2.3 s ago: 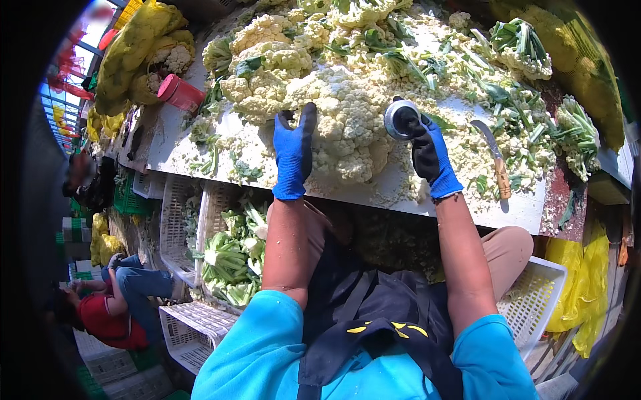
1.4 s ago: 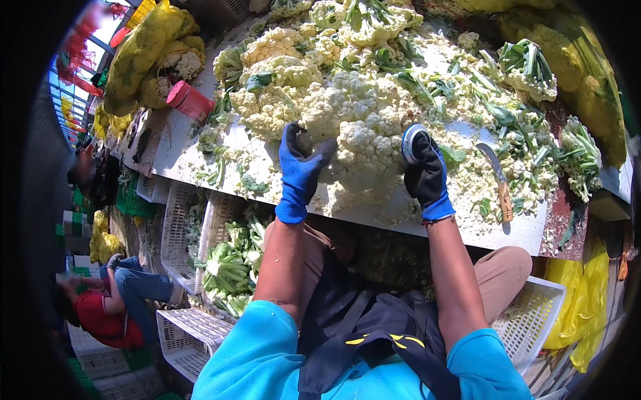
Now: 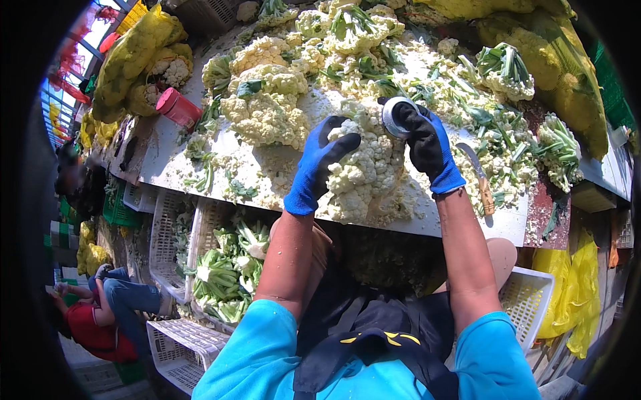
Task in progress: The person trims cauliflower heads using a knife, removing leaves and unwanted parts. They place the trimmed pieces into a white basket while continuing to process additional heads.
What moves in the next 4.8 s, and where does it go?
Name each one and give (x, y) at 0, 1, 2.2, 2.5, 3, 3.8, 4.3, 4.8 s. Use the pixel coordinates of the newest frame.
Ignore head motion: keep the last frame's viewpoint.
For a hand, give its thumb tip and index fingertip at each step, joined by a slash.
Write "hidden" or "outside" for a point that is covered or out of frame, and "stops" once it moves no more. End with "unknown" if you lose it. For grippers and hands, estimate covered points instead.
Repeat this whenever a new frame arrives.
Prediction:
round metal scraper: (400, 116) (371, 98) (384, 121) (371, 132) (397, 115) (383, 111) (394, 110) (360, 116)
large trimmed cauliflower head: (366, 160) (358, 160) (363, 166) (363, 169) (362, 154) (362, 159) (345, 154) (338, 147)
left hand: (352, 136)/(347, 118) (326, 147)/(322, 127) (334, 155)/(335, 125) (336, 152)/(340, 125) (321, 122)/(332, 112) (326, 130)/(330, 117) (316, 125)/(327, 116) unknown
right hand: (403, 114)/(392, 105) (376, 101)/(366, 89) (389, 113)/(374, 106) (374, 119)/(364, 108) (399, 104)/(380, 94) (385, 105)/(372, 93) (399, 107)/(390, 97) (360, 110)/(357, 116)

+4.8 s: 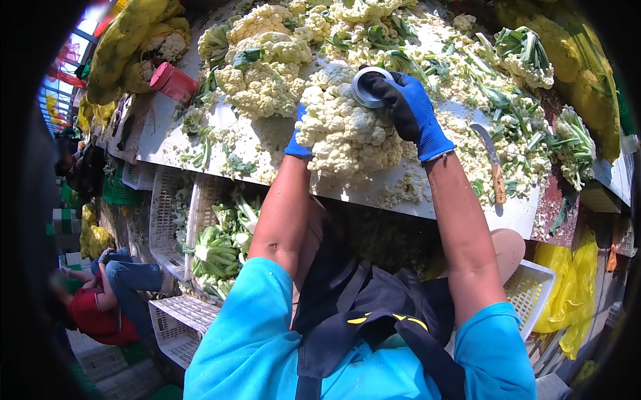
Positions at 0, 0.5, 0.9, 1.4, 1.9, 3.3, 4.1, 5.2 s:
round metal scraper: (372, 87) (393, 107) (383, 109) (440, 84) (407, 61) (401, 101) (453, 162) (430, 125)
large trimmed cauliflower head: (346, 119) (342, 111) (315, 113) (322, 108) (324, 117) (269, 82) stops
round cauliflower head with short green stalks: (371, 6) (371, 6) (371, 6) (371, 6) (371, 6) (371, 6) (383, 1) (351, 154)
small yellowish cauliflower head: (258, 90) (258, 90) (258, 90) (258, 90) (258, 90) (190, 135) (201, 135) (201, 135)
right hand: (372, 81)/(369, 87) (393, 108)/(390, 98) (378, 112)/(373, 105) (454, 85)/(439, 70) (409, 54)/(393, 49) (400, 101)/(398, 94) (449, 167)/(459, 162) (437, 132)/(426, 120)

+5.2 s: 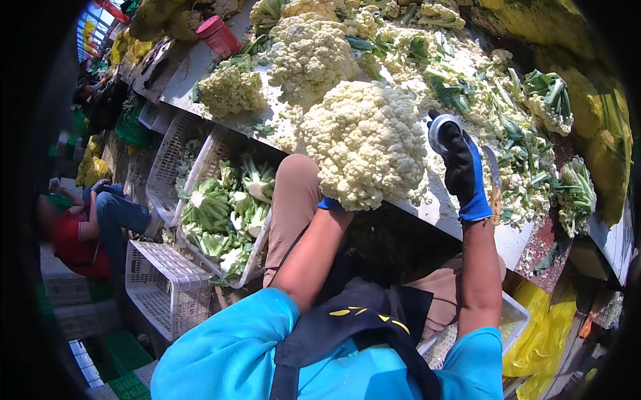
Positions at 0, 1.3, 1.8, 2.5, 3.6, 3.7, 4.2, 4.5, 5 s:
round metal scraper: (444, 133) (412, 130) (460, 112) (463, 123) (444, 138) (444, 137) (426, 132) (435, 109) (472, 113)
round cauliflower head with short green stalks: (365, 143) (370, 128) (379, 124) (384, 115) (368, 108) (369, 108) (399, 112) (377, 104) (381, 100)
left hand: (343, 137)/(367, 127) (355, 116)/(382, 106) (366, 110)/(392, 101) (367, 103)/(392, 93) (362, 92)/(384, 82) (360, 90)/(384, 80) (376, 92)/(386, 82) (374, 112)/(385, 97) (383, 121)/(388, 102)
right hand: (449, 141)/(441, 128) (417, 128)/(416, 115) (470, 109)/(455, 98) (477, 114)/(451, 103) (457, 137)/(438, 118) (456, 139)/(440, 119) (431, 135)/(432, 121) (431, 117)/(435, 98) (484, 114)/(467, 96)

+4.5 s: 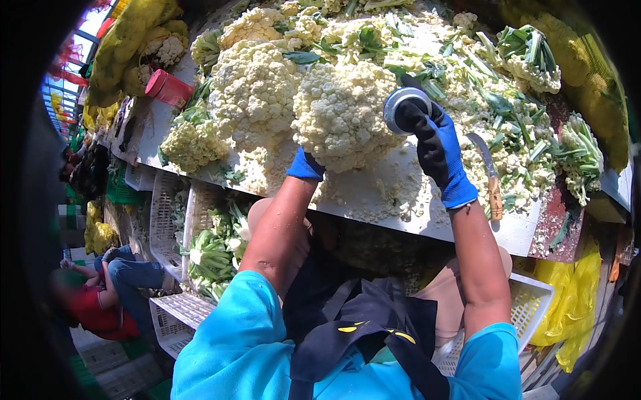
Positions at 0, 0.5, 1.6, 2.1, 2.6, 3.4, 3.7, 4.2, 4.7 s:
round metal scraper: (407, 110) (450, 105) (452, 120) (524, 141) (443, 137) (461, 164) (492, 137) (465, 149) (437, 138)
round cauliflower head with short green stalks: (346, 115) (348, 110) (321, 107) (344, 72) (249, 118) stops
large cauliflower head with leafy stem: (581, 156) (581, 156) (581, 156) (581, 156) (575, 157) (433, 41) (391, 115) (364, 106) (372, 134)
left hand: (344, 126)/(352, 105) (354, 134)/(356, 110) (290, 109)/(294, 94) (289, 43)/(262, 46) (585, 173)/(601, 162) (411, 43)/(430, 34) (369, 154)/(388, 143) (328, 123)/(349, 112) (334, 125)/(345, 120)
right hand: (404, 122)/(403, 96) (464, 105)/(440, 85) (457, 116)/(449, 111) (522, 137)/(512, 124) (451, 172)/(445, 155) (469, 159)/(462, 159) (492, 146)/(481, 133) (470, 157)/(456, 147) (444, 157)/(434, 141)

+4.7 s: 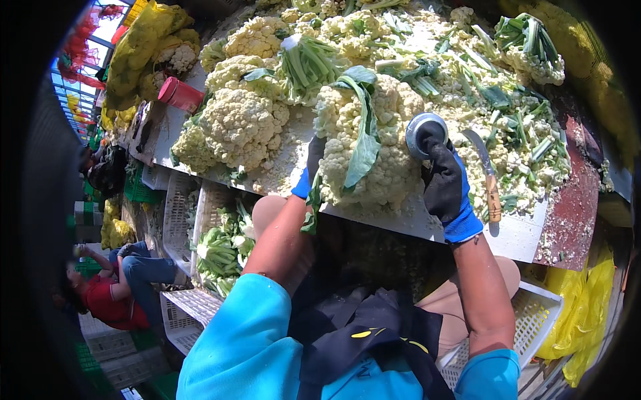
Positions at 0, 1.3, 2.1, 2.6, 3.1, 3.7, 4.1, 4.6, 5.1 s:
round metal scraper: (426, 135) (392, 117) (386, 114) (402, 90) (361, 114) (414, 109) (412, 106) (432, 111) (419, 103)
large cauliflower head with leafy stem: (366, 135) (361, 148) (353, 135) (354, 135) (356, 144) (362, 137) (365, 132) (365, 129) (366, 125)
left hand: (325, 127)/(334, 121) (331, 88)/(322, 87) (330, 74)/(328, 64) (340, 72)/(335, 68) (339, 72)/(334, 69) (338, 68)/(331, 70) (336, 70)/(328, 69) (338, 68)/(332, 65) (285, 105)/(290, 103)
right hand: (433, 154)/(423, 138) (402, 114)/(392, 113) (394, 102)/(387, 101) (402, 85)/(394, 82) (367, 101)/(364, 95) (423, 101)/(416, 98) (410, 101)/(400, 100) (431, 99)/(420, 96) (423, 96)/(415, 94)

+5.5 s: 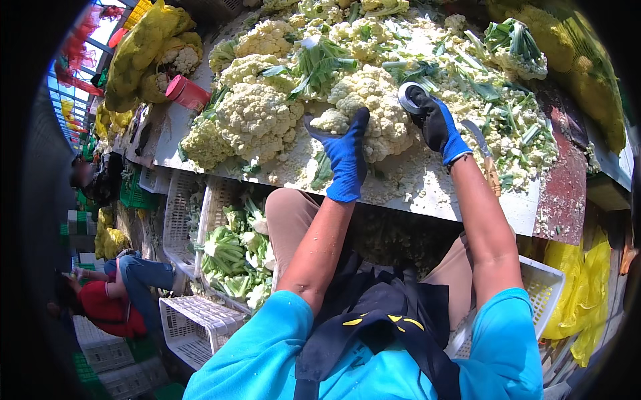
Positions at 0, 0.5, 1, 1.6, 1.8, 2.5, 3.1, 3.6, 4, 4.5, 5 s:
round metal scraper: (412, 98) (376, 108) (399, 100) (385, 109) (396, 108) (421, 108) (395, 119) (420, 115) (407, 121) (412, 106) (409, 108)
large cauliflower head with leafy stem: (369, 112) (343, 109) (356, 108) (349, 111) (351, 111) (353, 110) (346, 112) (351, 112) (355, 115) (357, 120) (351, 117)
left hand: (361, 114)/(311, 110) (299, 97)/(313, 90) (317, 108)/(318, 90) (312, 105)/(314, 94) (313, 102)/(316, 93) (306, 95)/(319, 96) (311, 106)/(312, 95) (317, 113)/(314, 94) (315, 98)/(310, 93) (320, 97)/(311, 96) (312, 110)/(297, 93)
right hand: (416, 94)/(404, 90) (383, 111)/(378, 101) (404, 99)/(395, 94) (387, 103)/(383, 100) (396, 105)/(390, 100) (417, 108)/(405, 101) (403, 108)/(394, 107) (420, 105)/(405, 107) (407, 117)/(398, 109) (415, 107)/(400, 102) (411, 106)/(402, 97)

